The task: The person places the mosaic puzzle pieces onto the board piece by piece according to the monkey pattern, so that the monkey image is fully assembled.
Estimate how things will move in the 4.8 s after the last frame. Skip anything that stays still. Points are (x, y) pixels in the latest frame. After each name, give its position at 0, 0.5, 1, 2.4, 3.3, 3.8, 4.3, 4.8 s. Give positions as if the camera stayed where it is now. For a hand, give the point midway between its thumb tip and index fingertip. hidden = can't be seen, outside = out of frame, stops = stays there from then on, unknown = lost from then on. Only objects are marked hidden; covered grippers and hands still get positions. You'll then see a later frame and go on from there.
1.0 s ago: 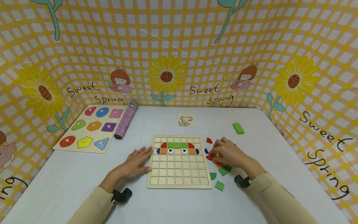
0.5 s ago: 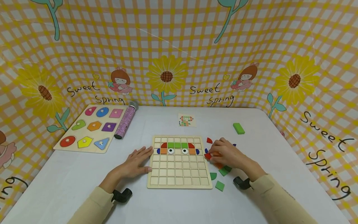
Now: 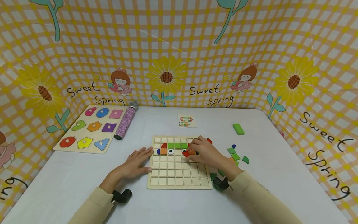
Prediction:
red quarter-circle piece: (186, 154) (166, 155) (163, 157) stops
light green square piece: (235, 157) (235, 157) (235, 157) (235, 157) (235, 157) (235, 157) (233, 155) (205, 155)
right hand: (196, 154) (177, 156) (175, 157) (207, 150) (246, 154) (245, 156) (242, 155) (215, 155)

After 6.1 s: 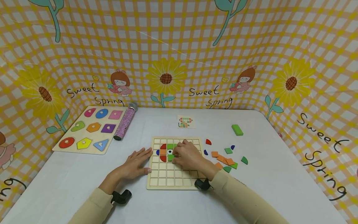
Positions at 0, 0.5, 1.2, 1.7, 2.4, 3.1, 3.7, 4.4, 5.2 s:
green square piece: hidden hidden hidden hidden (223, 172) (222, 169) (214, 166) (185, 158) (184, 159)
right hand: (182, 157) (182, 159) (203, 155) (222, 167) (231, 172) (231, 170) (223, 165) (195, 158) (195, 158)

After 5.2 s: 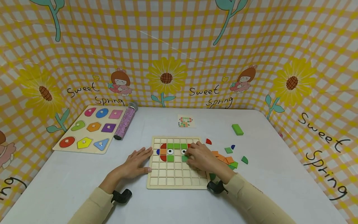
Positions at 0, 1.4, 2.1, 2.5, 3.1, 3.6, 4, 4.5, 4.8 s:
red quarter-circle piece: (209, 142) (208, 141) (210, 143) (210, 144) (201, 152) (193, 156) stops
right hand: (195, 158) (215, 142) (218, 144) (217, 145) (209, 152) (201, 157) stops

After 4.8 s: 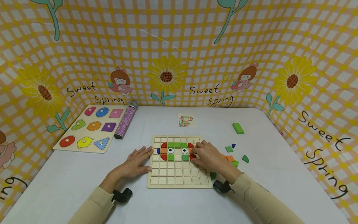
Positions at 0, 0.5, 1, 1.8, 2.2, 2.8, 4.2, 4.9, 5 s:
right hand: (200, 157) (204, 153) (219, 163) (223, 175) (225, 176) (224, 177) (229, 172) (226, 172) (226, 173)

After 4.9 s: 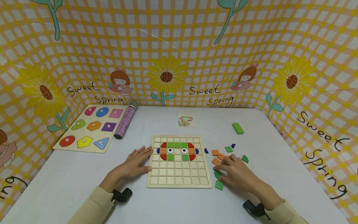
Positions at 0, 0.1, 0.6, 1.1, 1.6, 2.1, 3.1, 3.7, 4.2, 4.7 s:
green quarter-circle piece: (217, 175) (217, 175) (216, 175) (186, 165) (165, 163) stops
right hand: (226, 172) (226, 172) (225, 172) (197, 164) (178, 162) (175, 163) (198, 158) (223, 152) (225, 152) (219, 153)

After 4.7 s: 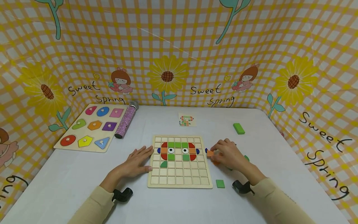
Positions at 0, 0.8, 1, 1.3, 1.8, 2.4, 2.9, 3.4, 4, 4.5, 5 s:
orange square piece: (210, 154) (176, 163) (173, 163) stops
orange square piece: (217, 162) (217, 162) (217, 162) (217, 162) (217, 162) (217, 162) (217, 162) (217, 162) (217, 161) (204, 161) (185, 164)
right hand: (220, 153) (187, 163) (184, 163) (182, 163) (182, 163) (195, 160) (219, 160) (227, 162) (228, 162) (215, 161) (196, 163)

